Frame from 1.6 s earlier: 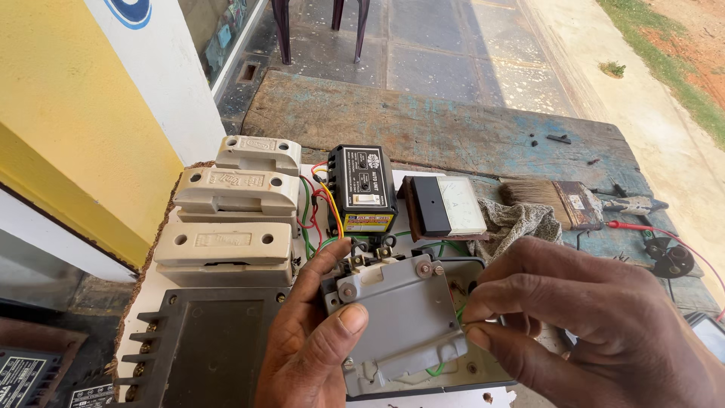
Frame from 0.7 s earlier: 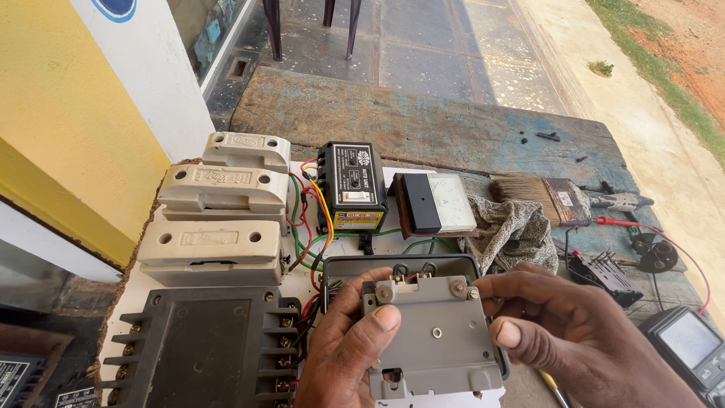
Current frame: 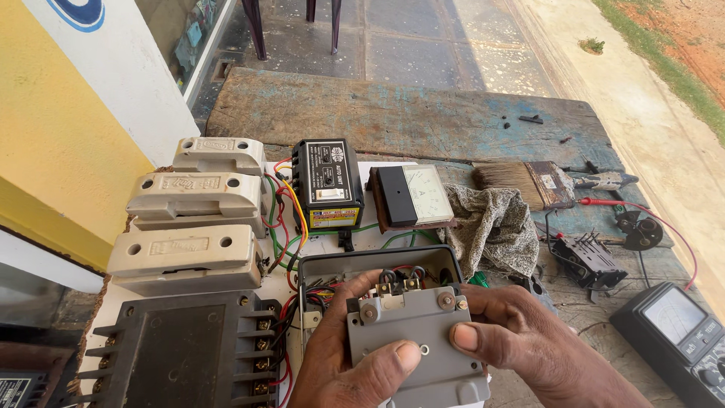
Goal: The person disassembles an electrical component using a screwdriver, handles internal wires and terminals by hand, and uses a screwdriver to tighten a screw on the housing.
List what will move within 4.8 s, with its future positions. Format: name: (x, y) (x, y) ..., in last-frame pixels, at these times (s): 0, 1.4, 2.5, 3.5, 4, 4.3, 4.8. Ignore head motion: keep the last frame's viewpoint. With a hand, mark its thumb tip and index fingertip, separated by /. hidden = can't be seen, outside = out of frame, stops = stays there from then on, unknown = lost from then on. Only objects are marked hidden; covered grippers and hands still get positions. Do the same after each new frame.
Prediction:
contactor with gray metal base plate: (416, 343) (412, 330) (405, 326) (412, 328) stops
small metal washer: (425, 349) (420, 334) hidden hidden hidden hidden hidden
left hand: (399, 344)/(385, 275) (396, 332)/(372, 272) (403, 330)/(376, 265) (406, 331)/(372, 266) (411, 333)/(377, 265) stops
right hand: (471, 321)/(480, 305) (521, 326)/(502, 316) (440, 348)/(436, 323) (478, 354)/(476, 334) (482, 351)/(493, 349) (472, 350)/(488, 345) (475, 354)/(496, 352)

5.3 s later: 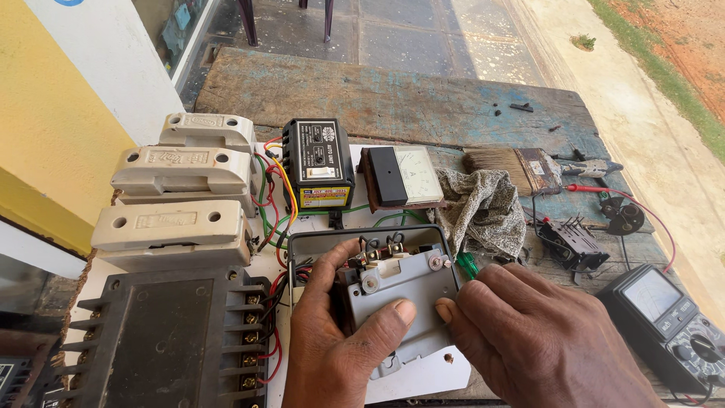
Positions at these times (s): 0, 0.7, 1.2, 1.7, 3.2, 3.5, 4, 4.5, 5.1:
right hand: (458, 327)/(471, 316) (456, 322)/(471, 315) (455, 323)/(471, 309) (448, 316)/(487, 326) (456, 322)/(474, 321) (452, 323)/(485, 333) (446, 308)/(489, 330) (460, 331)/(474, 312) (461, 338)/(470, 321)

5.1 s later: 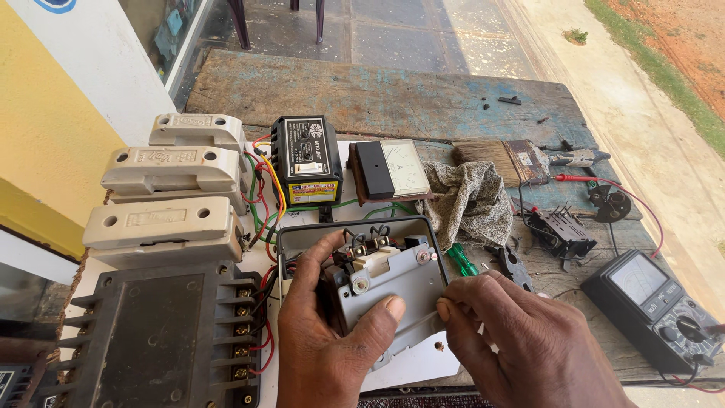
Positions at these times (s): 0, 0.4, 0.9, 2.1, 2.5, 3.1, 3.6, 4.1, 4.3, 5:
contactor with gray metal base plate: (390, 297) (393, 299) (392, 299) (393, 300) (387, 300) (226, 290) (249, 257) (244, 249) (243, 247) (255, 251)
small brass screw: hidden hidden hidden hidden hidden (291, 273) (307, 245) (303, 237) (301, 236) (315, 238)
left hand: (389, 303)/(350, 234) (392, 308)/(352, 233) (395, 305)/(355, 229) (392, 310)/(351, 237) (389, 310)/(348, 236) (207, 291)/(204, 238) (228, 256)/(216, 221) (222, 243)/(217, 220) (218, 241)/(220, 213) (233, 240)/(219, 221)
right hand: (446, 322)/(454, 306) (439, 311)/(469, 318) (434, 302)/(463, 310) (435, 304)/(463, 303) (435, 300)/(470, 312) (397, 275)/(382, 257) (360, 281)/(335, 254) (361, 275)/(326, 242) (361, 286)/(350, 268) (379, 296)/(387, 298)

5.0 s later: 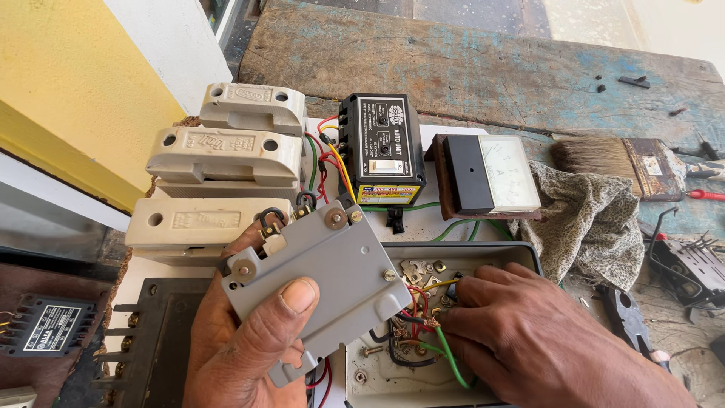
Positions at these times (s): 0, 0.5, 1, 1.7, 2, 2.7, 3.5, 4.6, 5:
contactor with gray metal base plate: (315, 286) (318, 289) (334, 299) (339, 299) (339, 297) (333, 297) (340, 299) (346, 298) (345, 296)
small brass screw: (390, 275) (395, 280) (417, 296) (421, 295) (420, 293) (411, 293) (416, 293) stops
small black plastic terminal block: (455, 290) (463, 290) (463, 290) hidden hidden (435, 299) hidden hidden hidden
short yellow wire: (439, 283) (439, 283) (439, 283) (446, 288) (448, 289) (453, 291) hidden hidden hidden
left hand: (294, 286)/(272, 233) (296, 298)/(279, 232) (312, 305)/(286, 246) (320, 301)/(299, 244) (320, 297)/(301, 241) (313, 303)/(293, 238) (319, 304)/(308, 224) (320, 305)/(315, 222) (322, 299)/(317, 221)
right hand: (454, 345)/(461, 343) (485, 375)/(480, 350) (563, 319)/(531, 298) (462, 300)/(495, 298) (454, 310)/(457, 288) (489, 347)/(450, 310) (445, 309)/(450, 298) (417, 338)/(407, 316) (426, 344)/(403, 323)

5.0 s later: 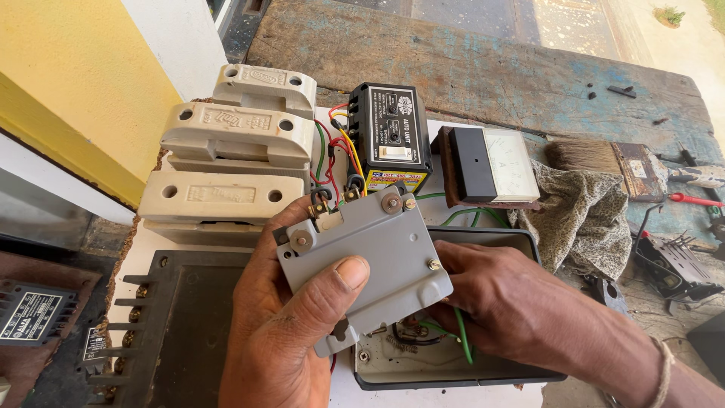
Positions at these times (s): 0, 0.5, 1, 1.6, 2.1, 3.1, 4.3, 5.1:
contactor with gray metal base plate: (362, 267) (360, 269) (358, 269) (361, 265) (353, 267) (358, 271) (353, 261) (330, 252)
small brass screw: (434, 264) (435, 269) (431, 267) (434, 265) (427, 266) (436, 273) (425, 254) (402, 241)
small black plastic terminal block: hidden (455, 275) (455, 275) (453, 277) (459, 274) (473, 267) stops
short yellow wire: hidden (460, 267) (460, 264) (447, 266) (446, 267) (474, 266) hidden hidden
left hand: (346, 265)/(333, 197) (347, 273)/(333, 198) (344, 267)/(323, 203) (348, 266)/(332, 195) (340, 267)/(329, 197) (346, 272)/(320, 210) (338, 257)/(317, 189) (314, 258)/(294, 202)
right hand: (432, 322)/(411, 301) (489, 261)/(473, 215) (487, 258)/(465, 261) (478, 300)/(465, 282) (455, 307)/(439, 296) (521, 290)/(504, 266) (444, 293)/(419, 254) (441, 293)/(417, 244)

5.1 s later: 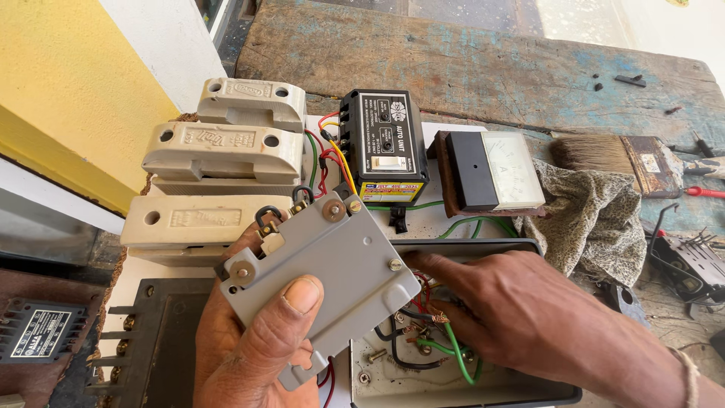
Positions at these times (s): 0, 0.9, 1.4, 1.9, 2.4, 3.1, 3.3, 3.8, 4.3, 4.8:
contactor with gray metal base plate: (318, 281) (298, 282) (304, 282) (310, 281) (313, 288) (312, 292) (312, 288) (325, 293) (324, 304) (323, 303)
small brass screw: (394, 265) (371, 260) (379, 261) (385, 265) (389, 273) (388, 275) (387, 273) (401, 281) (402, 295) (403, 295)
left hand: (297, 295)/(281, 227) (272, 284)/(258, 233) (281, 300)/(268, 232) (290, 295)/(271, 232) (290, 295)/(266, 239) (288, 304)/(273, 233) (286, 307)/(271, 239) (307, 298)/(279, 233) (306, 320)/(293, 229) (305, 319)/(295, 235)
right hand: (440, 313)/(415, 261) (445, 364)/(401, 358) (402, 310)/(379, 275) (423, 307)/(429, 303) (460, 323)/(496, 338) (451, 318)/(419, 307) (438, 320)/(406, 308) (440, 324)/(419, 315) (434, 330)/(416, 286) (439, 333)/(464, 328)

